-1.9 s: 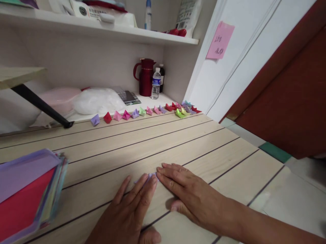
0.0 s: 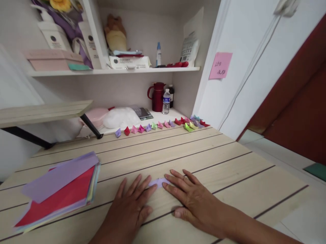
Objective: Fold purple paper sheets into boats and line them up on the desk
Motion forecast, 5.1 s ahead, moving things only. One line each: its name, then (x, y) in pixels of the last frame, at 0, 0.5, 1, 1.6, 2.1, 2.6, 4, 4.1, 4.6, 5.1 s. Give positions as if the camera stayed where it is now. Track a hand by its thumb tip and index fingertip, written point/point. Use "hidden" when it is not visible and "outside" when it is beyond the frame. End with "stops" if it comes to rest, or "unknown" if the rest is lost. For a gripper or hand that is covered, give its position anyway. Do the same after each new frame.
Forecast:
purple paper boat: (158, 183) (159, 181) (162, 171) (162, 176) (155, 162) (161, 167) (163, 170) (163, 170) (162, 169) (158, 167)
left hand: (152, 208)/(158, 187) (149, 198)/(148, 176) (150, 150)/(157, 153) (161, 163)/(164, 159) (152, 159)/(150, 159) (157, 167)/(156, 166) (159, 166)/(159, 170) (159, 166)/(159, 170) (159, 166)/(160, 171) (158, 165)/(155, 158)
right hand: (175, 215)/(163, 186) (169, 184)/(163, 175) (166, 163)/(165, 167) (166, 165)/(165, 171) (167, 150)/(163, 143) (165, 160)/(164, 156) (167, 170)/(163, 168) (169, 168)/(163, 168) (163, 166)/(161, 169) (163, 166)/(160, 166)

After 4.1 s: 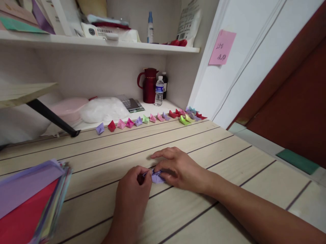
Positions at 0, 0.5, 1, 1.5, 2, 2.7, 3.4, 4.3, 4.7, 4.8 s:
purple paper boat: (156, 178) (155, 176) (150, 173) (156, 172) (159, 177) (156, 174) (159, 176) (155, 174) stops
left hand: (151, 173)/(151, 177) (151, 173)/(152, 178) (150, 173)/(145, 164) (144, 178)/(150, 163) (146, 182)/(155, 171) (145, 180)/(149, 177) (149, 179)/(154, 177) (148, 180)/(156, 176) (147, 180)/(153, 177) (146, 179)/(151, 176)
right hand: (163, 175)/(155, 175) (155, 172)/(153, 175) (156, 171)/(152, 172) (162, 171)/(156, 174) (160, 175)/(154, 166) (160, 183)/(155, 165) (166, 177)/(156, 172) (162, 172)/(155, 171) (160, 170)/(153, 173) (160, 170)/(155, 174)

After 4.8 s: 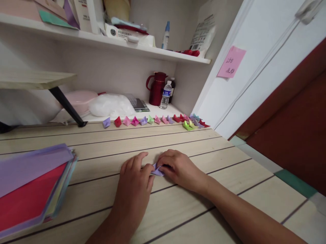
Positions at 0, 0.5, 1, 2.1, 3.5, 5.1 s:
purple paper boat: (156, 170) (158, 176) (159, 177) (160, 171) (155, 173) (163, 171)
left hand: (148, 174)/(153, 172) (151, 177)/(157, 175) (152, 178)/(155, 177) (150, 176)/(155, 178) (149, 172)/(148, 178) (161, 198)/(161, 170)
right hand: (162, 168)/(157, 171) (163, 171)/(160, 174) (162, 175)/(159, 176) (161, 177)/(156, 164) (158, 172)/(163, 171) (163, 218)/(160, 176)

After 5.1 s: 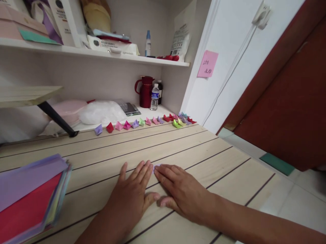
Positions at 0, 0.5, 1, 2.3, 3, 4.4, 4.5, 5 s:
purple paper boat: (155, 169) (155, 167) (153, 167) (143, 167) (147, 168) (150, 169) stops
right hand: (157, 209)/(152, 173) (155, 183)/(152, 171) (158, 207)/(152, 174) (154, 162)/(151, 163) (152, 169)/(152, 168) (153, 168)/(149, 167) stops

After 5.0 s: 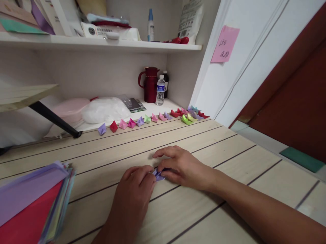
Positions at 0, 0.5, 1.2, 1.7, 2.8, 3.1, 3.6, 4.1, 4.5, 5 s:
purple paper boat: (158, 175) (159, 178) (156, 177) (160, 174) (158, 175) (158, 174) (158, 175) (165, 142) (173, 137) (173, 136)
left hand: (150, 178)/(157, 180) (154, 182)/(159, 184) (150, 179)/(153, 178) (149, 181)/(154, 180) (149, 183)/(151, 170) (149, 183)/(149, 175) (150, 185)/(155, 170) (140, 170)/(137, 156) (139, 168)/(139, 158) unknown
right hand: (163, 174)/(158, 175) (160, 176)/(156, 175) (160, 176)/(158, 175) (165, 177)/(157, 165) (174, 173)/(170, 167) (175, 173)/(169, 166) (174, 175)/(167, 175) (174, 148)/(174, 148) (179, 145)/(178, 134) (176, 146)/(177, 140)

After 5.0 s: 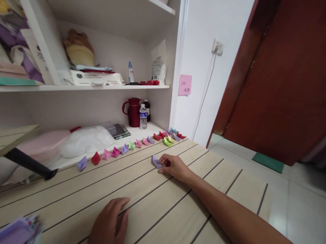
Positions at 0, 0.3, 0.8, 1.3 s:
purple paper boat: (156, 163) (143, 180) (135, 195) (135, 195)
right hand: (160, 172)/(161, 166) (152, 180)/(152, 183) (145, 197)/(146, 200) (144, 199)/(144, 201)

